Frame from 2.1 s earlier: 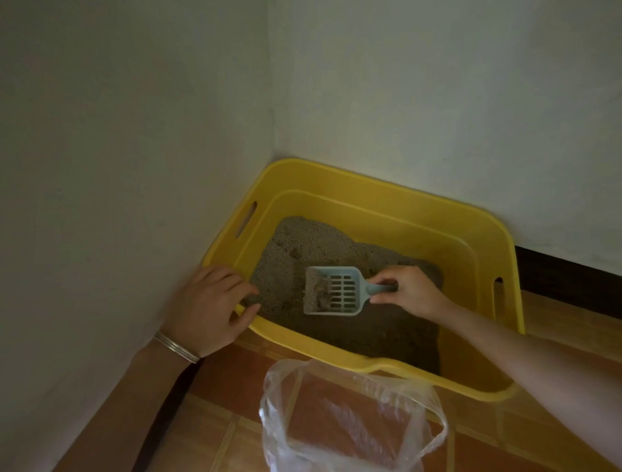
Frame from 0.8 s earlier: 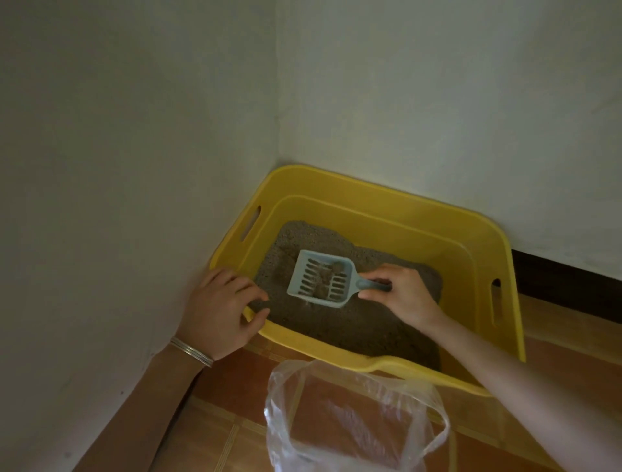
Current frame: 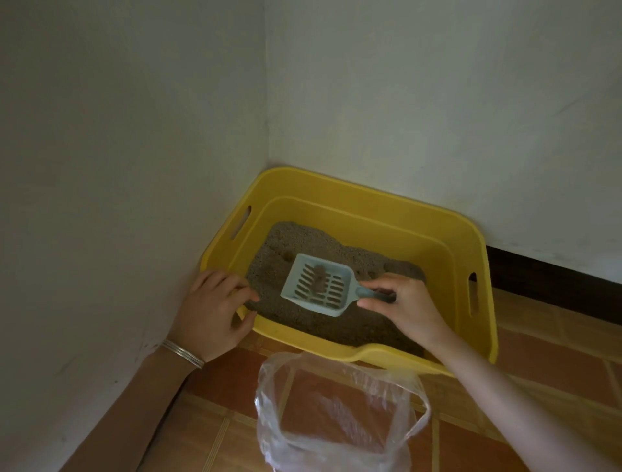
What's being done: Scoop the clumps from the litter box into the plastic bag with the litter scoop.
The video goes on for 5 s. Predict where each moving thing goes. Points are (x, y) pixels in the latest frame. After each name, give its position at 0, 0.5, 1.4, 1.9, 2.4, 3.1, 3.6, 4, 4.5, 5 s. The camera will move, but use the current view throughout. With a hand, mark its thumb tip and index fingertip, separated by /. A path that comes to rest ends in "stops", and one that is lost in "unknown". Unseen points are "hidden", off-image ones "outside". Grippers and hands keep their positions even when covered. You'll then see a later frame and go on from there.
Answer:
light blue slotted litter scoop: (328, 286) (342, 380) (338, 393) (368, 369) (422, 291) (413, 278) (396, 273) (419, 269) (426, 285) (429, 276)
left hand: (254, 311)/(253, 306) (261, 361)/(268, 347) (254, 414)/(271, 381) (259, 399)/(278, 370) (314, 335)/(302, 326) (321, 330)/(311, 329) stops
right hand: (358, 302)/(355, 283) (383, 409)/(375, 376) (386, 416)/(368, 394) (418, 393)/(414, 369) (445, 294)/(447, 293) (440, 273)/(444, 281) (422, 267)/(414, 261) (448, 250)/(446, 257) (442, 260)/(440, 268) (456, 260)/(449, 262)

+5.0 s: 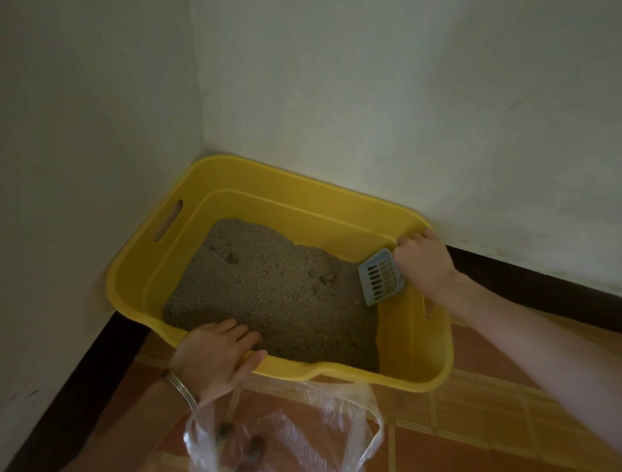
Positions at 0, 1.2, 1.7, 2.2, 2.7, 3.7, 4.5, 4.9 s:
light blue slotted litter scoop: (384, 276) (366, 287) (377, 270) (366, 268) (334, 280) (307, 273) (318, 327) (326, 338)
left hand: (267, 345)/(257, 345) (265, 351)/(259, 344) (266, 353)/(256, 347) (265, 359)/(257, 349) (266, 354)/(258, 347) (264, 358)/(255, 349) (205, 404)/(214, 380) (196, 439)/(209, 396)
right hand: (411, 260)/(403, 262) (394, 272)/(382, 272) (401, 254)/(391, 246) (388, 258)/(378, 250) (354, 281)/(346, 269) (337, 287)/(333, 269) (362, 348)/(354, 324) (376, 369)/(367, 341)

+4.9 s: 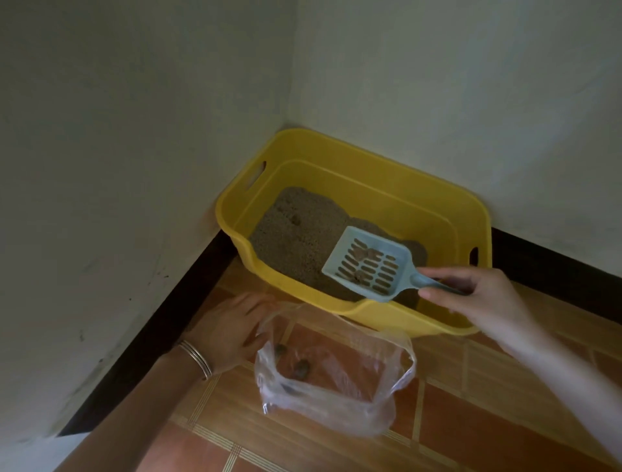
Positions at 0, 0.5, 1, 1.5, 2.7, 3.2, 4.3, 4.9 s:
light blue slotted litter scoop: (379, 268) (340, 341) (331, 339) (377, 240) (308, 213) (307, 211) (323, 220) (345, 223)
left hand: (265, 339)/(276, 312) (266, 354)/(280, 326) (265, 344)/(272, 326) (269, 262)/(276, 241) (266, 247)/(268, 244) (266, 247)/(268, 244) (263, 248)/(263, 248) (262, 258)/(260, 252)
right hand: (419, 297)/(414, 272) (369, 363)/(363, 338) (374, 360)/(359, 344) (408, 260)/(406, 238) (321, 214)/(322, 208) (317, 213)/(323, 207) (344, 233)/(345, 219) (368, 239)/(372, 225)

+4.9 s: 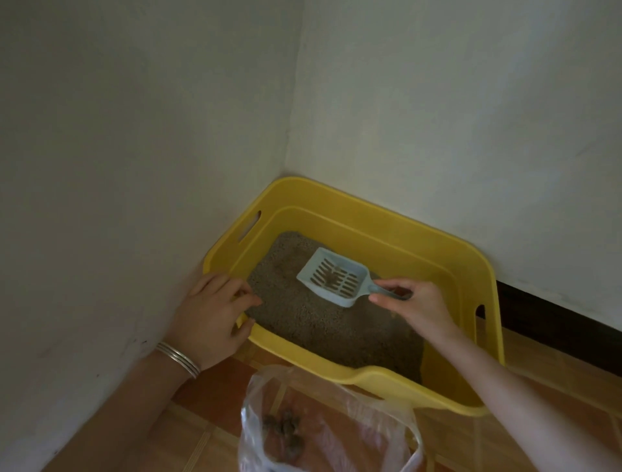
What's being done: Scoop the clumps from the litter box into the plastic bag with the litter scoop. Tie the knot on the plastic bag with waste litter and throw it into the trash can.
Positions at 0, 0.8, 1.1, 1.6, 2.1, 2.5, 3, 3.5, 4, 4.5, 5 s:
light blue slotted litter scoop: (343, 279) (339, 439) (335, 433) (361, 440) (399, 340) (389, 358) (382, 368) stops
clear plastic bag: (330, 428) (330, 428) (330, 428) (330, 428) (330, 428) (330, 428) (330, 428) (330, 428) (316, 439) (308, 434) (315, 412)
left hand: (253, 320)/(252, 311) (249, 440)/(260, 398) (244, 459)/(275, 400) (246, 438)/(268, 395) (255, 444)/(288, 390) (263, 416)/(280, 390) (246, 430)/(265, 397) (253, 418)/(269, 377) (245, 394)/(253, 374) (235, 390)/(229, 380) (261, 381)/(269, 358)
right hand: (368, 298)/(371, 283) (380, 459)/(371, 432) (382, 449)/(368, 430) (407, 450)/(400, 422) (426, 351)/(422, 333) (415, 369)/(411, 349) (430, 389)/(423, 361) (383, 461)/(389, 423) (396, 442)/(395, 404) (402, 421)/(422, 435) (384, 425)/(382, 422)

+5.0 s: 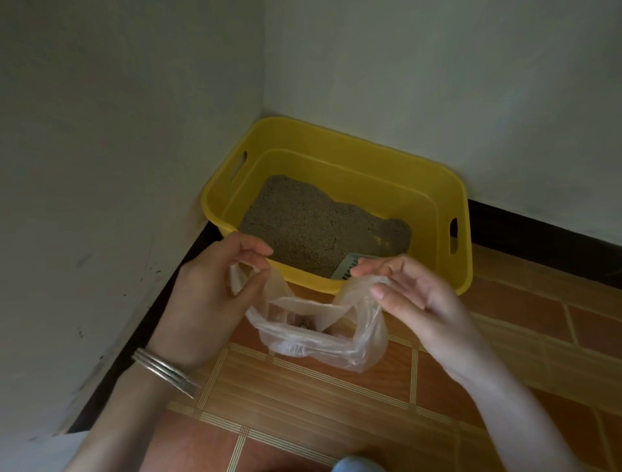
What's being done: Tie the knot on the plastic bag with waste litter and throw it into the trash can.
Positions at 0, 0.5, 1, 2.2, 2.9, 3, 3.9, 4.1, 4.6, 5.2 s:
clear plastic bag: (316, 324) (324, 320) (323, 338) (323, 356) (323, 358) (324, 360) (315, 355) (314, 346) (320, 325) (320, 330)
left hand: (267, 275)/(272, 253) (280, 274)/(275, 262) (293, 251)/(288, 276) (315, 300)/(315, 304) (320, 304)/(322, 312) (327, 319)/(321, 319) (309, 309)/(317, 306) (310, 307)/(309, 298) (264, 303)/(275, 286) (254, 306)/(260, 301)
right hand: (370, 290)/(369, 292) (368, 277)/(357, 275) (358, 267)/(346, 268) (320, 313)/(320, 293) (328, 301)/(327, 303) (327, 302)/(328, 303) (319, 308)/(329, 308) (325, 304)/(336, 303) (366, 319)/(368, 325) (382, 326)/(379, 340)

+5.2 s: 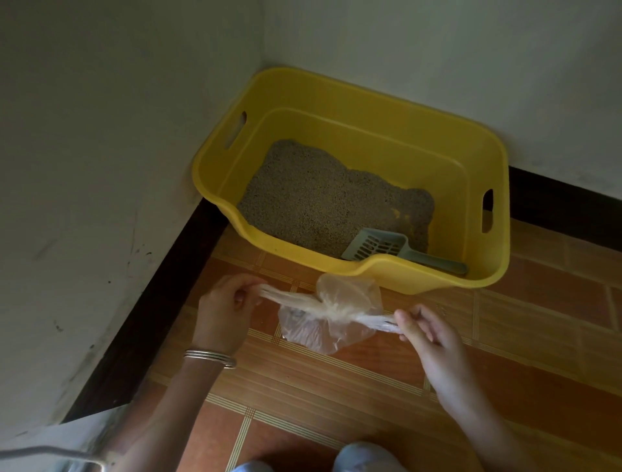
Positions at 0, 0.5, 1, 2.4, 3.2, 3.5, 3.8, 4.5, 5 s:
clear plastic bag: (329, 313) (326, 314) (320, 324) hidden hidden hidden hidden hidden hidden
left hand: (257, 289)/(263, 283) (313, 299)/(317, 289) (317, 303)/(334, 277) unknown
right hand: (398, 317)/(394, 331) (353, 297)/(351, 298) (317, 299)/(329, 284) unknown

